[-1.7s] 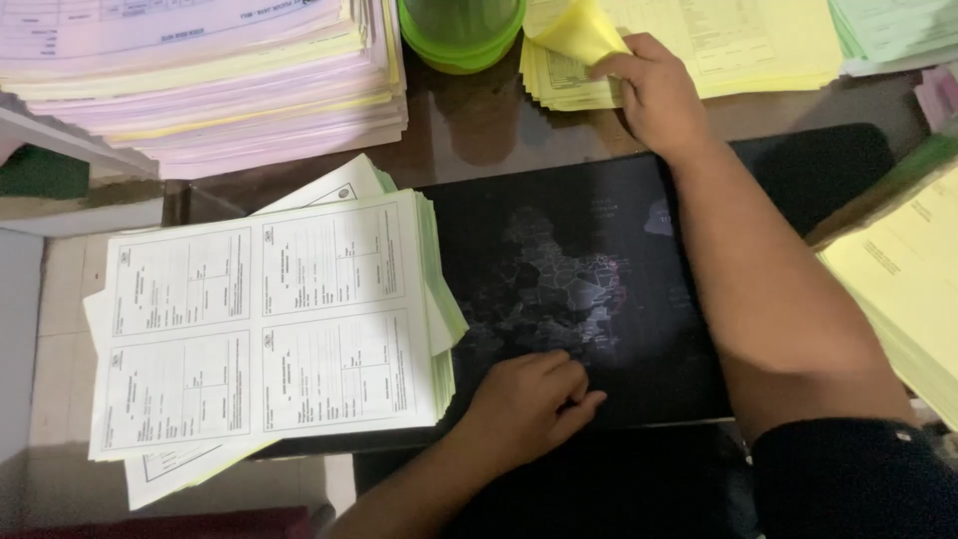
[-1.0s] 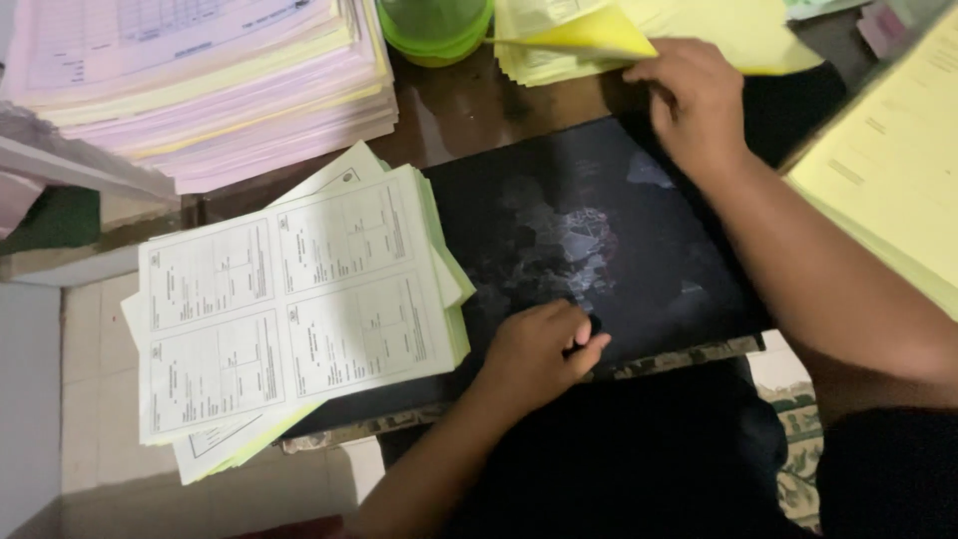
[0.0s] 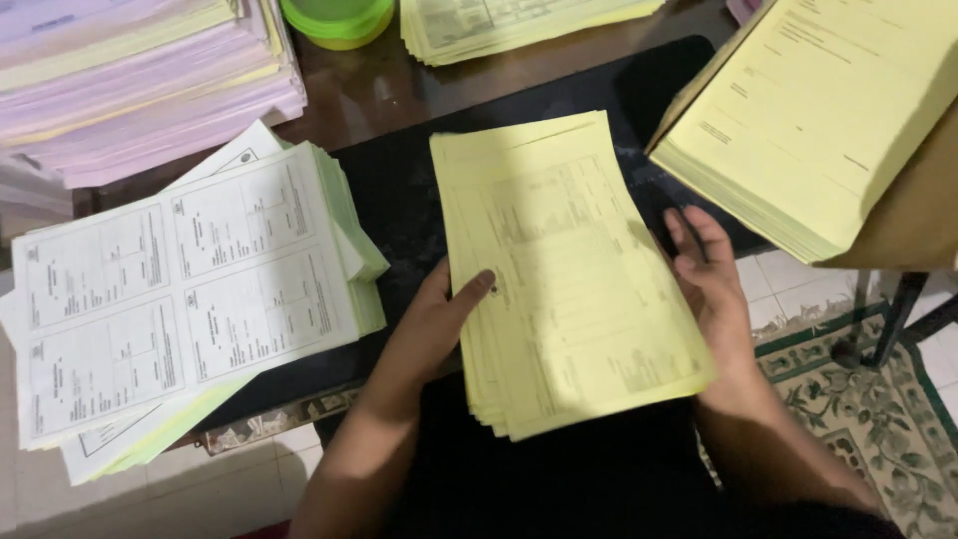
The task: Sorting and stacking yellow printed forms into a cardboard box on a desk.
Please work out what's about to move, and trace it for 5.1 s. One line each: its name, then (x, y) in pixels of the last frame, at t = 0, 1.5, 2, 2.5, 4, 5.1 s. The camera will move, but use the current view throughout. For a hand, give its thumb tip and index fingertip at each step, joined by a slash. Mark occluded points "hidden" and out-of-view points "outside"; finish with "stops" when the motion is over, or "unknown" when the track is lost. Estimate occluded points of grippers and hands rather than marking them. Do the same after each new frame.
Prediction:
sheaf of yellow printed forms: (566, 273) (580, 113) (577, 133) (584, 153) (579, 157) (578, 148)
left hand: (487, 274)/(483, 245) (455, 203)/(387, 140) (433, 224)/(400, 189) (432, 218)/(420, 192) (427, 218)/(385, 176) (323, 275)/(408, 201)
right hand: (685, 268)/(696, 213) (667, 124)/(681, 85) (696, 165)/(700, 194) (688, 188)/(708, 160) (700, 181)/(742, 126) (703, 186)/(720, 154)

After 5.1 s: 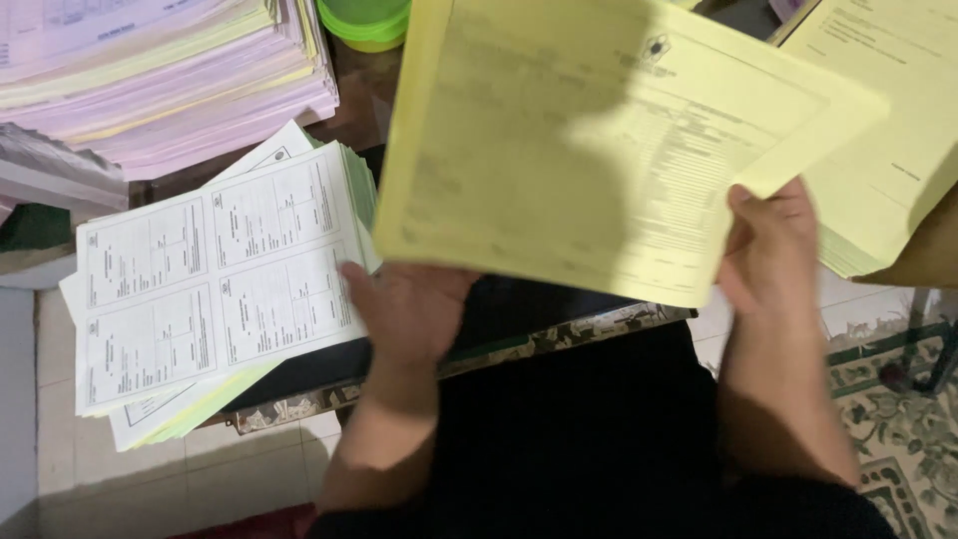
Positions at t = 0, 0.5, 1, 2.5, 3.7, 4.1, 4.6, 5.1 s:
sheaf of yellow printed forms: (599, 150) (451, 133) (558, 90) (650, 83) (603, 176) (607, 170) (592, 196) (479, 138)
left hand: (342, 267)/(427, 198) (395, 202)/(339, 184) (435, 201)/(391, 164) (494, 219)/(475, 183) (444, 214)/(408, 174) (440, 216)/(405, 176) (325, 232)/(412, 178) (445, 202)/(392, 162)
right hand: (732, 191)/(751, 158) (635, 204)/(665, 163) (652, 176)/(702, 144) (686, 164)/(735, 127) (723, 194)/(767, 146) (735, 193)/(751, 152) (728, 208)/(729, 165) (636, 222)/(672, 165)

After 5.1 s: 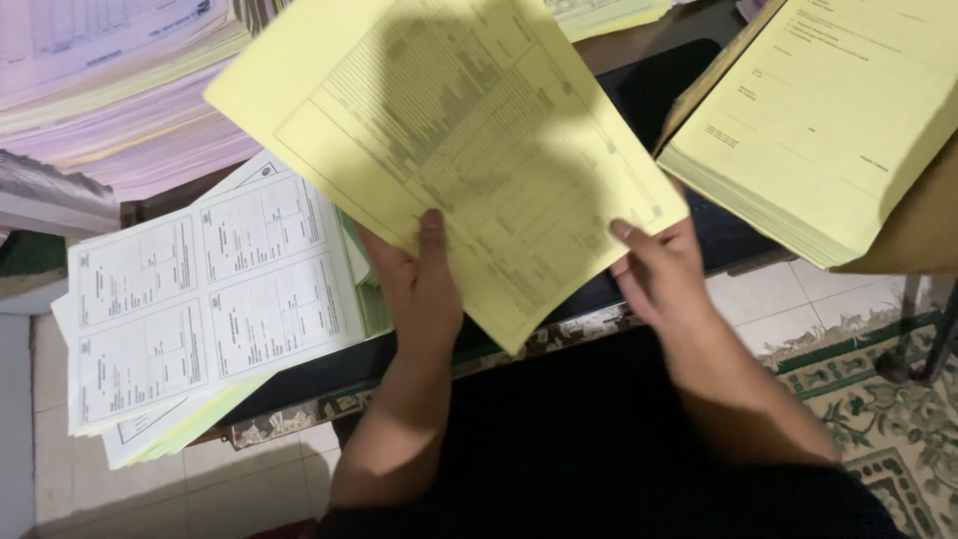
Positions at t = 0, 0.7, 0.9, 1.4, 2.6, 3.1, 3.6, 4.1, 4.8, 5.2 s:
sheaf of yellow printed forms: (457, 150) (544, 111) (523, 112) (642, 116) (797, 156) (799, 148) (792, 148) (800, 139) (809, 127) (809, 124)
left hand: (425, 213)/(372, 177) (443, 196)/(402, 160) (442, 207)/(422, 187) (521, 205)/(511, 181) (677, 219)/(653, 147) (683, 169)/(650, 102) (677, 234)/(661, 121) (697, 208)/(672, 115) (685, 155)/(665, 112) (684, 151)/(673, 98)
right hand: (615, 225)/(647, 169) (610, 189)/(632, 157) (599, 188)/(614, 140) (678, 223)/(707, 175) (757, 312)/(876, 291) (866, 313)/outside (776, 289)/(922, 228) (770, 258)/(922, 226) (811, 236)/(948, 233) (818, 255)/(942, 292)

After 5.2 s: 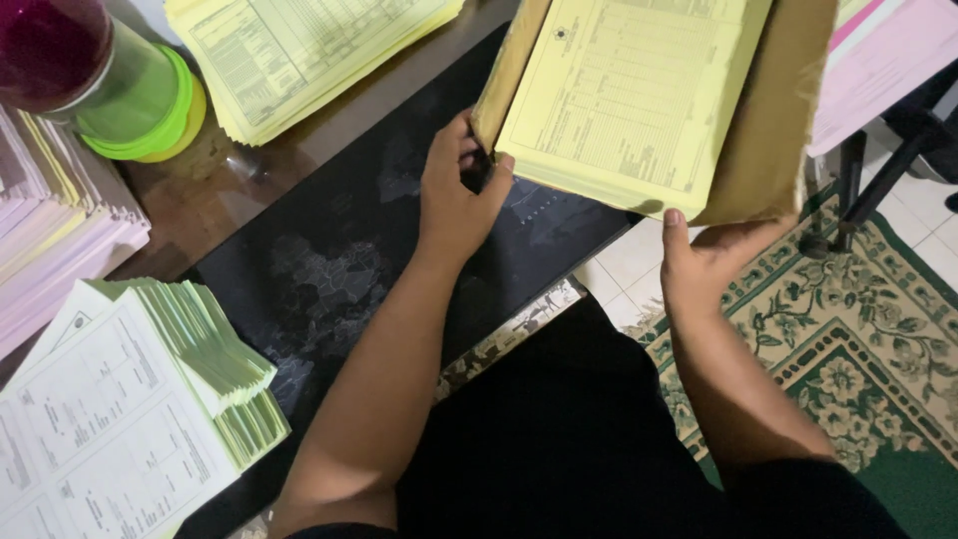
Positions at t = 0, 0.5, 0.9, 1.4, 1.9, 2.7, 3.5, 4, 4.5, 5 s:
sheaf of yellow printed forms: (632, 82) (624, 101) stops
sheaf of yellow forms with tables: (307, 42) (307, 42) (307, 42) (307, 42) (307, 42) (295, 29) (286, 22) (241, 99) (396, 235) (382, 244)
left hand: (506, 160)/(476, 109) (502, 177)/(493, 135) (478, 304)/(455, 297) (375, 374)/(345, 401) (373, 379)/(346, 398) (359, 374)/(339, 398) (363, 377)/(340, 400) (365, 375)/(349, 376) (378, 397)/(348, 353) (359, 379)/(322, 358)
right hand: (678, 211)/(794, 214) (649, 225)/(732, 174) (691, 319)/(761, 309) (288, 141)/(270, 121) (295, 110)/(268, 64) (292, 88)/(276, 76) (307, 53)/(258, 42) (292, 105)/(252, 97) (460, 277)/(455, 250) (492, 234)/(487, 204)

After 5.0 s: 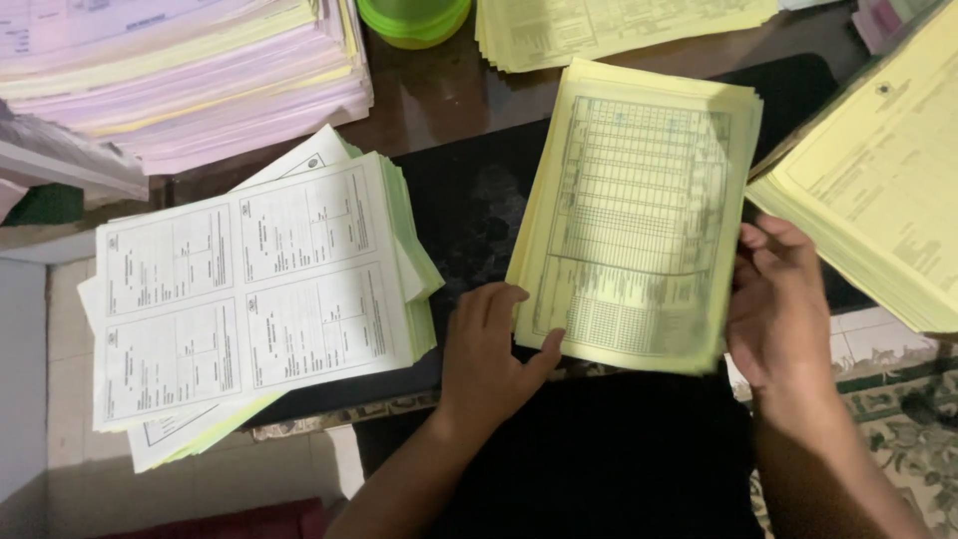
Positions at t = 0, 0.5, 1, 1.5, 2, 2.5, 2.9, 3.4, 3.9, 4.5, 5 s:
sheaf of yellow forms with tables: (641, 217) (637, 193) (633, 172) (636, 141) (675, 155) (706, 167) (712, 194) (690, 190) (677, 200) (655, 176) (663, 175)
left hand: (558, 333)/(525, 298) (550, 327)/(513, 280) (537, 273)/(538, 226) (516, 234)/(499, 195) (551, 268)/(511, 208) (499, 270)/(471, 247) (509, 278)/(500, 253) (497, 256)/(489, 241) (517, 263)/(460, 215) (504, 254)/(486, 222) (508, 252)/(506, 236)
right hand: (757, 256)/(768, 225) (715, 246)/(709, 197) (731, 254)/(738, 183) (754, 209)/(791, 179) (787, 180)/(821, 159) (851, 222)/(858, 197) (825, 239)/(869, 198) (849, 227)/(850, 205) (848, 243)/(942, 196) (813, 241)/(807, 222) (807, 242)/(788, 258)

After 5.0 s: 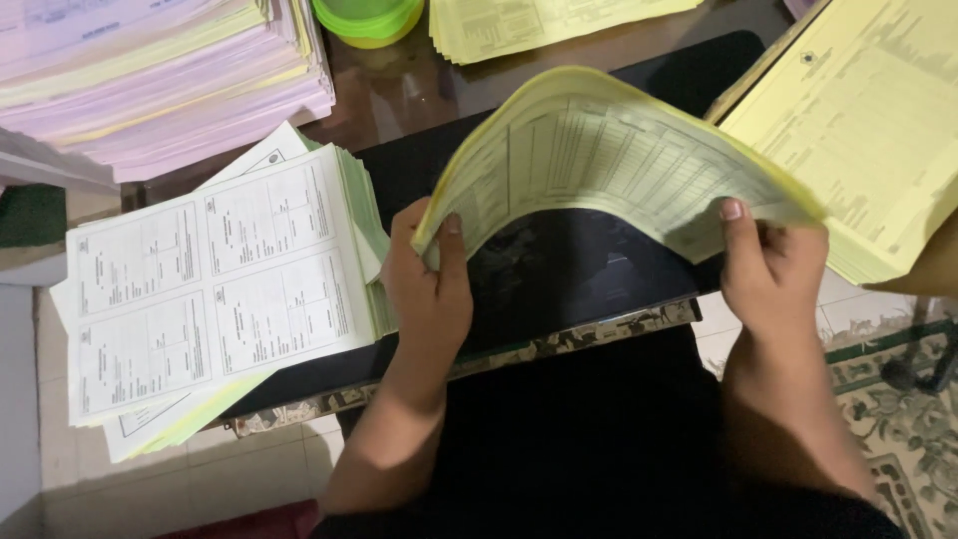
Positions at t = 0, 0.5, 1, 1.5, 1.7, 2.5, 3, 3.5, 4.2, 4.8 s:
sheaf of yellow forms with tables: (606, 150) (628, 178) (623, 156) (617, 153) (629, 162) (611, 206) (554, 215) (542, 228) (551, 140) (566, 111)
left hand: (448, 222)/(448, 209) (444, 226)/(426, 222) (446, 231)/(396, 202) (452, 229)/(395, 195) (443, 224)/(433, 210) (315, 266)/(434, 226) (486, 233)/(442, 192) (475, 226)/(450, 188) (444, 225)/(396, 178) (478, 198)/(411, 148)
right hand: (736, 201)/(723, 219) (747, 200)/(752, 211) (786, 205)/(831, 157) (764, 211)/(807, 161) (737, 189)/(744, 162) (771, 198)/(768, 165) (637, 278)/(656, 226) (643, 223)/(623, 194) (675, 213)/(699, 172) (658, 163)/(706, 84)

